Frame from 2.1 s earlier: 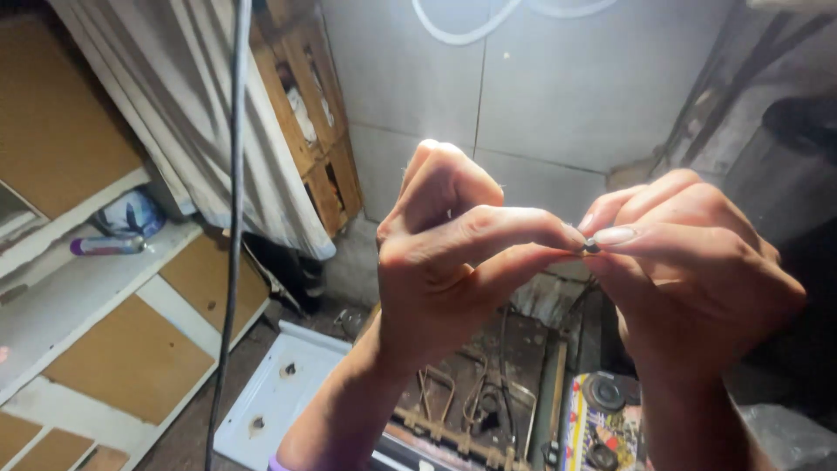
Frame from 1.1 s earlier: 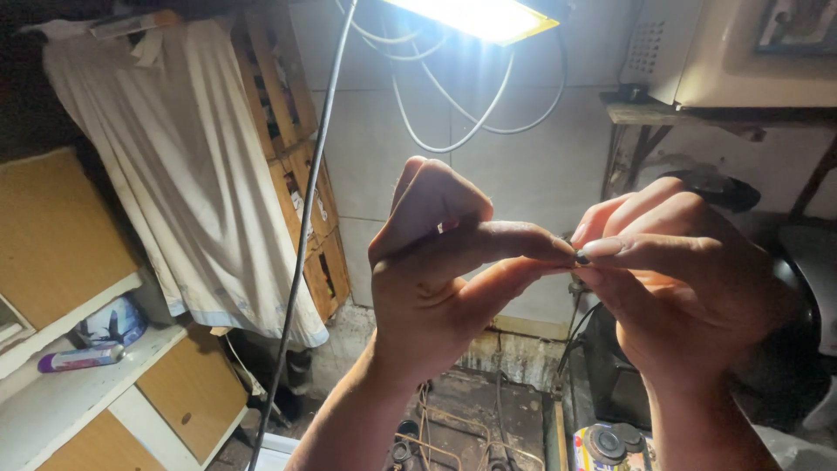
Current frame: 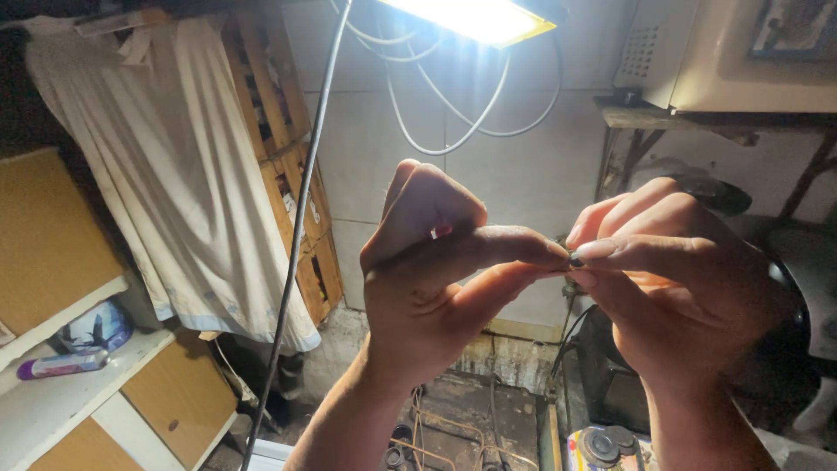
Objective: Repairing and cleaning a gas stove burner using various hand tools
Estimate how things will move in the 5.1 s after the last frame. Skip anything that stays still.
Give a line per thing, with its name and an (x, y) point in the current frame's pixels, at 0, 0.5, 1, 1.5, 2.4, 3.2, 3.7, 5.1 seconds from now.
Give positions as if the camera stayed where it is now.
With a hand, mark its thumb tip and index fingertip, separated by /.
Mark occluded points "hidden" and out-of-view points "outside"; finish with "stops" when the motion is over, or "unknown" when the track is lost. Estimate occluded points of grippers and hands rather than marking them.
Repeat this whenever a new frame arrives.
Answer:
small brass gas jet: (574, 260) (487, 343) outside outside outside hidden hidden hidden
left hand: (557, 263)/(560, 248) (488, 344)/(480, 342) outside outside outside outside outside outside
right hand: (569, 262)/(588, 259) (696, 356)/(699, 349) outside outside outside outside outside outside

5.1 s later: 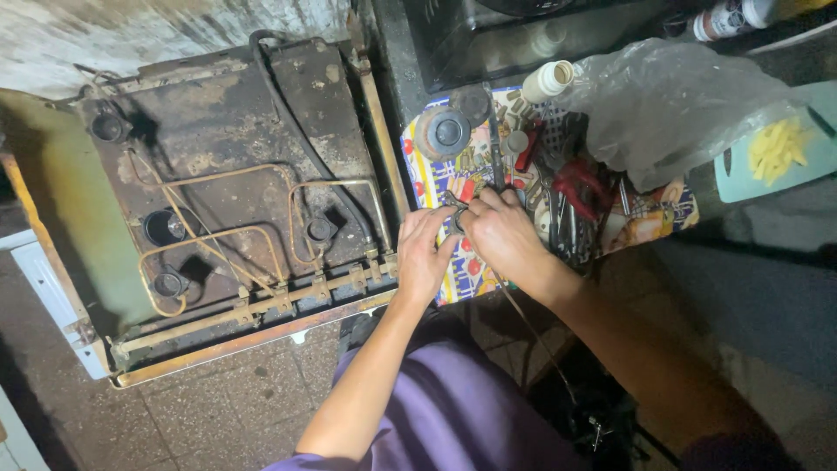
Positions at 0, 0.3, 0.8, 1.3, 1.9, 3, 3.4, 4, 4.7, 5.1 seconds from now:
red-handled pliers: (579, 186) (579, 186) (579, 186) (579, 186) (579, 186) (564, 185) (543, 235) (554, 256) (532, 296) (550, 313)
small brass gas jet: hidden hidden hidden hidden hidden hidden hidden hidden (493, 248) (509, 286)
left hand: (459, 237)/(454, 212) (459, 236)/(454, 212) (461, 237)/(457, 211) (458, 238)/(454, 211) (459, 237)/(455, 211) (472, 237)/(468, 210) (473, 249)/(467, 209) (462, 238)/(457, 232) (486, 256)/(488, 248) (509, 290)/(512, 282)
right hand: (466, 224)/(473, 230) (462, 229)/(467, 227) (464, 223)/(468, 225) (460, 226)/(465, 225) (460, 226)/(462, 219) (558, 210)/(573, 173) (543, 253)/(538, 223) (550, 272)/(555, 243) (532, 318)/(532, 281) (549, 343)/(532, 301)

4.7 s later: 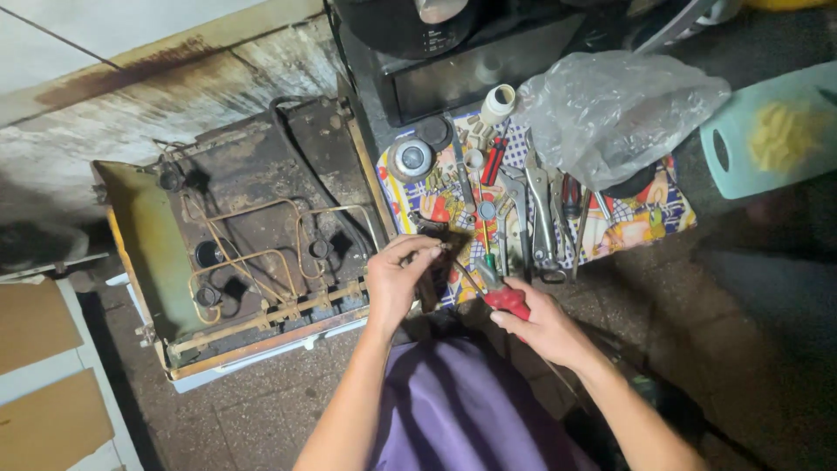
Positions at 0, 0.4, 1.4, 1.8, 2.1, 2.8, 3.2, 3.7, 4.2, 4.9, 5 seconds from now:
burner cup with long copper tube: (435, 233) (435, 233) (435, 233) (431, 236) (427, 267) (161, 414) outside outside outside outside outside
red-handled pliers: (505, 297) (492, 306) (489, 317) (512, 337) (529, 345) (368, 438) outside outside outside outside outside
small brass gas jet: (445, 246) (448, 276) hidden hidden hidden (334, 383) outside hidden hidden hidden hidden
left hand: (438, 253)/(440, 246) (443, 278)/(445, 270) (413, 250)/(424, 245) (441, 246)/(418, 228) (441, 284)/(412, 252) (159, 451)/(165, 394) outside outside outside (246, 470)/(278, 467) (249, 469)/(282, 468)
right hand: (497, 315)/(502, 282) (486, 328)/(480, 293) (492, 331)/(484, 326) (510, 346)/(501, 335) (528, 364)/(524, 330) (381, 451)/(374, 391) outside outside outside outside outside

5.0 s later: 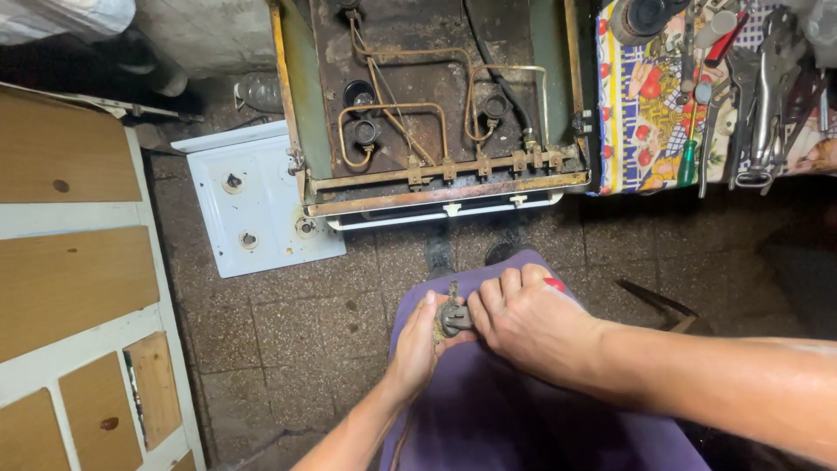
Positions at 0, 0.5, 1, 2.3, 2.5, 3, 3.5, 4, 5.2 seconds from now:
burner cup with long copper tube: (450, 319) (454, 315) (449, 308) (460, 290) (465, 287) (470, 277) (480, 261) (484, 225) (659, 83)
red-handled pliers: (505, 302) (498, 319) (493, 306) (519, 264) (519, 257) (521, 257) (536, 266) (550, 263) (743, 204)
left hand: (430, 294)/(459, 302) (441, 290)/(466, 302) (428, 283)/(463, 290) (441, 259)/(477, 276) (447, 258)/(485, 274) (453, 249)/(489, 258) (463, 230)/(486, 244) (472, 201)/(500, 207) (674, 68)/(670, 72)
right hand: (474, 322)/(496, 307) (489, 344)/(504, 336) (487, 329)/(511, 324) (514, 293)/(491, 260) (505, 294)/(485, 256) (508, 280)/(499, 251) (538, 276)/(528, 245) (539, 266)/(530, 283) (733, 215)/(710, 214)

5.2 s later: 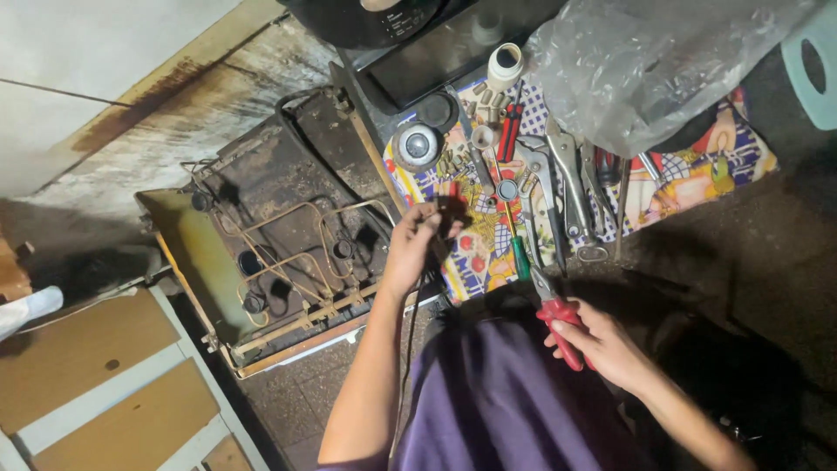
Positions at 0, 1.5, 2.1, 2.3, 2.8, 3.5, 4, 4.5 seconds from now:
burner cup with long copper tube: (433, 232) (400, 326) (406, 318) (411, 314) (412, 314) (410, 323) stops
red-handled pliers: (558, 314) (469, 250) stops
small brass gas jet: hidden hidden hidden hidden hidden hidden (470, 216) (476, 243)
left hand: (438, 217)/(444, 214) (395, 312)/(413, 309) (400, 304)/(412, 302) (406, 299)/(417, 295) (408, 301)/(415, 294) (404, 310)/(417, 303) stops
right hand: (557, 323)/(547, 316) (478, 199)/(480, 196) (509, 167)/(519, 150) (501, 154)/(509, 138) (473, 157)/(475, 150) (456, 176)/(449, 180) (481, 220)/(464, 209) (485, 247)/(469, 235)

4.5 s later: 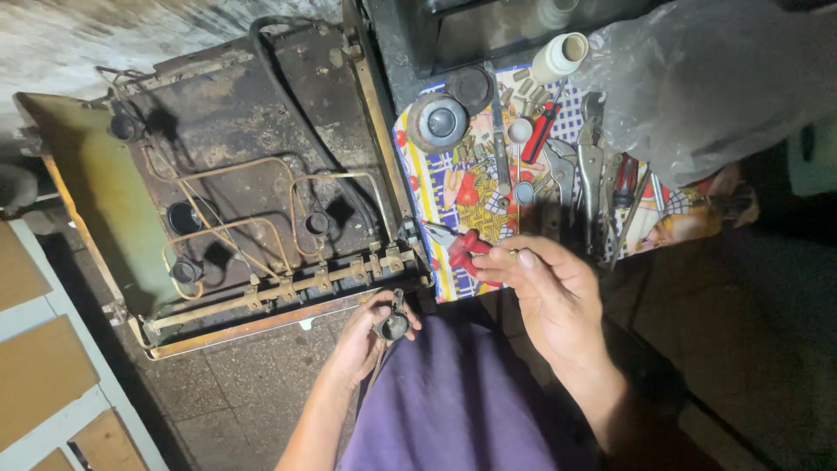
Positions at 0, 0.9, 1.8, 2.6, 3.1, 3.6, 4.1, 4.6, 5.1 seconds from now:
burner cup with long copper tube: (394, 326) (327, 375) (326, 351) (312, 341) (334, 337) (352, 334) (362, 325) (345, 330) (307, 364)
small brass gas jet: (513, 253) (491, 360) hidden hidden hidden hidden hidden hidden hidden
left hand: (390, 307)/(405, 301) (312, 364)/(343, 347) (315, 319)/(330, 299) (307, 314)/(325, 303) (329, 309)/(345, 297) (344, 308)/(360, 304) (356, 301)/(372, 298) (338, 310)/(356, 307) (299, 344)/(307, 335)
right hand: (523, 258)/(505, 241) (498, 365)/(479, 359) (316, 362)/(317, 360) (276, 365)/(297, 373) (314, 360)/(337, 372) (333, 355)/(352, 361) (348, 338)/(364, 349) (416, 322)/(415, 321) (524, 173)/(526, 166)

